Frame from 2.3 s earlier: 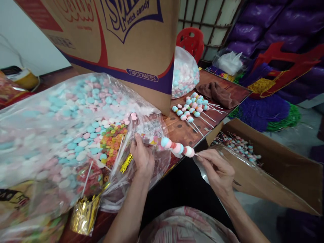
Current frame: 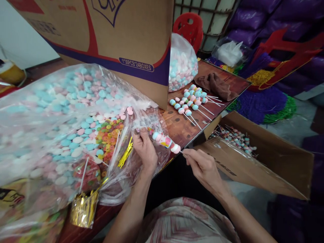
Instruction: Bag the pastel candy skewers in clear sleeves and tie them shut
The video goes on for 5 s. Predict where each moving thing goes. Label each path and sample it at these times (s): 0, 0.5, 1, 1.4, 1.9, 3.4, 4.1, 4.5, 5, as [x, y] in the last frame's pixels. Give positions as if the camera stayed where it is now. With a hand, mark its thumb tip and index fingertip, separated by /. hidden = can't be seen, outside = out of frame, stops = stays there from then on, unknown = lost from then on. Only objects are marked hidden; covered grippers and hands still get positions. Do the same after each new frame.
pastel candy skewer: [167, 142] [163, 143] [155, 133] [151, 128] [142, 133] [132, 135] [147, 133] [157, 133] [153, 131]
clear printed sleeve: [151, 135] [156, 135] [151, 127] [149, 125] [139, 132] [131, 132] [147, 129] [158, 130] [152, 127]
gold twist tie: hidden hidden hidden hidden hidden [130, 149] [147, 149] [153, 148] [156, 148]
left hand: [142, 128]/[147, 134] [153, 124]/[159, 132] [159, 128]/[160, 135] [162, 136]/[170, 138] [159, 142]/[164, 141] [133, 150]/[132, 149] [148, 146]/[145, 149] [154, 147]/[152, 144] [155, 143]/[154, 144]
right hand: [188, 155]/[181, 155] [175, 154]/[175, 163] [170, 158]/[173, 169] [165, 149]/[170, 161] [160, 142]/[162, 153] [137, 148]/[138, 152] [150, 146]/[154, 150] [155, 144]/[156, 147] [160, 146]/[153, 148]

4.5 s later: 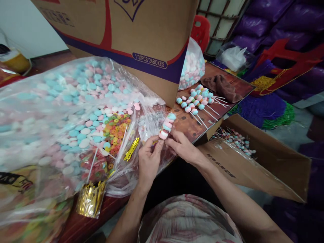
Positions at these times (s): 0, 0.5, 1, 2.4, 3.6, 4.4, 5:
pastel candy skewer: [167, 128] [163, 125] [179, 133] hidden hidden hidden hidden
clear printed sleeve: [168, 124] [162, 121] [178, 134] hidden hidden hidden hidden
clear printed sleeve: hidden hidden hidden [159, 132] [169, 118] [165, 128] [173, 121]
left hand: [164, 140]/[162, 138] [165, 136]/[163, 138] [172, 130]/[176, 138] [147, 133]/[148, 132] [174, 121]/[173, 133] [166, 124]/[162, 124] [182, 120]/[177, 121]
right hand: [164, 138]/[165, 141] [170, 140]/[163, 142] [186, 132]/[184, 138] [166, 134]/[167, 134] [179, 132]/[172, 132] [179, 130]/[175, 125] [187, 123]/[186, 127]

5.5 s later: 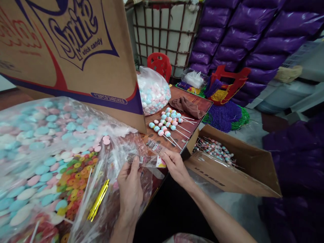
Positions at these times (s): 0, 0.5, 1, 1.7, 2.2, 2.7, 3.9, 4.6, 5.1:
pastel candy skewer: [160, 131] [160, 132] [162, 152] [159, 172] [160, 173] [159, 176] [156, 176] [152, 175] [149, 174]
clear printed sleeve: [143, 161] [139, 160] [134, 157] [130, 166] [131, 168] [135, 167] stops
left hand: [140, 156]/[140, 160] [126, 157]/[128, 161] [119, 157]/[123, 163] [117, 158]/[120, 170] [118, 158]/[121, 169] [122, 158]/[125, 169] [120, 159]/[125, 167] [123, 159]/[127, 165] [130, 158]/[141, 160]
right hand: [160, 153]/[166, 164] [167, 137]/[167, 138] [182, 161]/[179, 164] [186, 175]/[181, 177] [184, 176]/[182, 178] [185, 177]/[180, 179] [175, 180]/[174, 188] [174, 182]/[171, 186] [169, 184]/[166, 187]

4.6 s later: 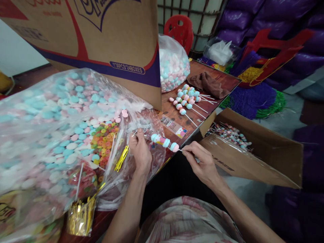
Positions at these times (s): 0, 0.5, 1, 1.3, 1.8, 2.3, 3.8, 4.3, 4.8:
pastel candy skewer: [165, 142] [163, 142] [163, 142] [160, 137] [158, 133] [156, 132] [128, 140] [89, 159] [90, 155]
clear printed sleeve: [151, 136] [151, 135] [155, 134] [155, 129] [154, 127] [153, 128] [127, 139] [87, 156] [89, 152]
left hand: [139, 128]/[142, 134] [146, 126]/[155, 130] [156, 127]/[162, 135] [165, 130]/[167, 138] [161, 131]/[167, 137] [157, 137]/[156, 142] [143, 154]/[149, 143] [99, 170]/[102, 175] [96, 167]/[99, 169]
right hand: [185, 151]/[182, 154] [180, 152]/[177, 154] [172, 153]/[169, 155] [170, 148]/[169, 155] [170, 155]/[173, 166] [170, 155]/[172, 164] [143, 152]/[148, 162] [122, 158]/[123, 165] [129, 146]/[125, 150]

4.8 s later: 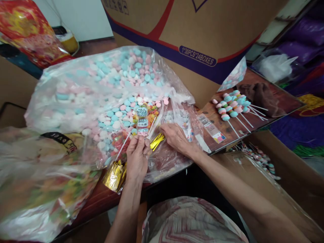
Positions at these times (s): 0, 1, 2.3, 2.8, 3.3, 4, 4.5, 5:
pastel candy skewer: [142, 124] [147, 123] [194, 123] [193, 122] [198, 121] [232, 132] [289, 133] hidden
clear printed sleeve: [142, 121] [147, 120] [195, 119] [194, 118] [198, 117] [233, 128] [291, 130] hidden
gold twist tie: [158, 138] [154, 135] [190, 138] [192, 136] [197, 135] [230, 146] [281, 150] hidden
left hand: [146, 136]/[144, 139] [151, 136]/[144, 136] [191, 135]/[187, 137] [193, 135]/[189, 136] [191, 135]/[193, 134] [230, 142]/[228, 147] [232, 136]/[231, 134] [214, 128]/[214, 127]
right hand: [166, 130]/[161, 132] [162, 135]/[159, 138] [194, 136]/[199, 141] [196, 136]/[196, 142] [207, 139]/[198, 139] [241, 146]/[236, 148] [281, 155]/[272, 155] [238, 140]/[234, 138]

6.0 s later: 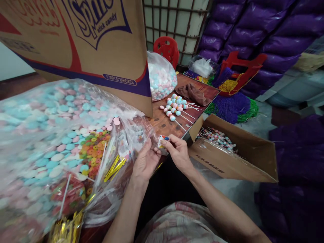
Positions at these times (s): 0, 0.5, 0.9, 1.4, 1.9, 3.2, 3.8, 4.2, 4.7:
clear printed sleeve: [156, 142] [156, 144] [154, 142] [142, 137] [141, 136] [139, 144] [138, 144] [142, 140] [139, 140]
pastel candy skewer: hidden hidden hidden [174, 107] [172, 111] [156, 145] [154, 147] [152, 149] [150, 148]
left hand: [153, 137]/[153, 139] [150, 137]/[148, 141] [150, 136]/[149, 139] [139, 130]/[138, 135] [132, 132]/[136, 135] [131, 138]/[133, 145] [135, 136]/[142, 139] [141, 136]/[148, 139] [141, 133]/[146, 138]
right hand: [162, 139]/[167, 147] [166, 138]/[170, 151] [170, 135]/[172, 147] [180, 117]/[179, 121] [185, 120]/[183, 122] [177, 152]/[175, 155] [172, 154]/[170, 158] [166, 158]/[165, 166] [162, 158]/[161, 164]

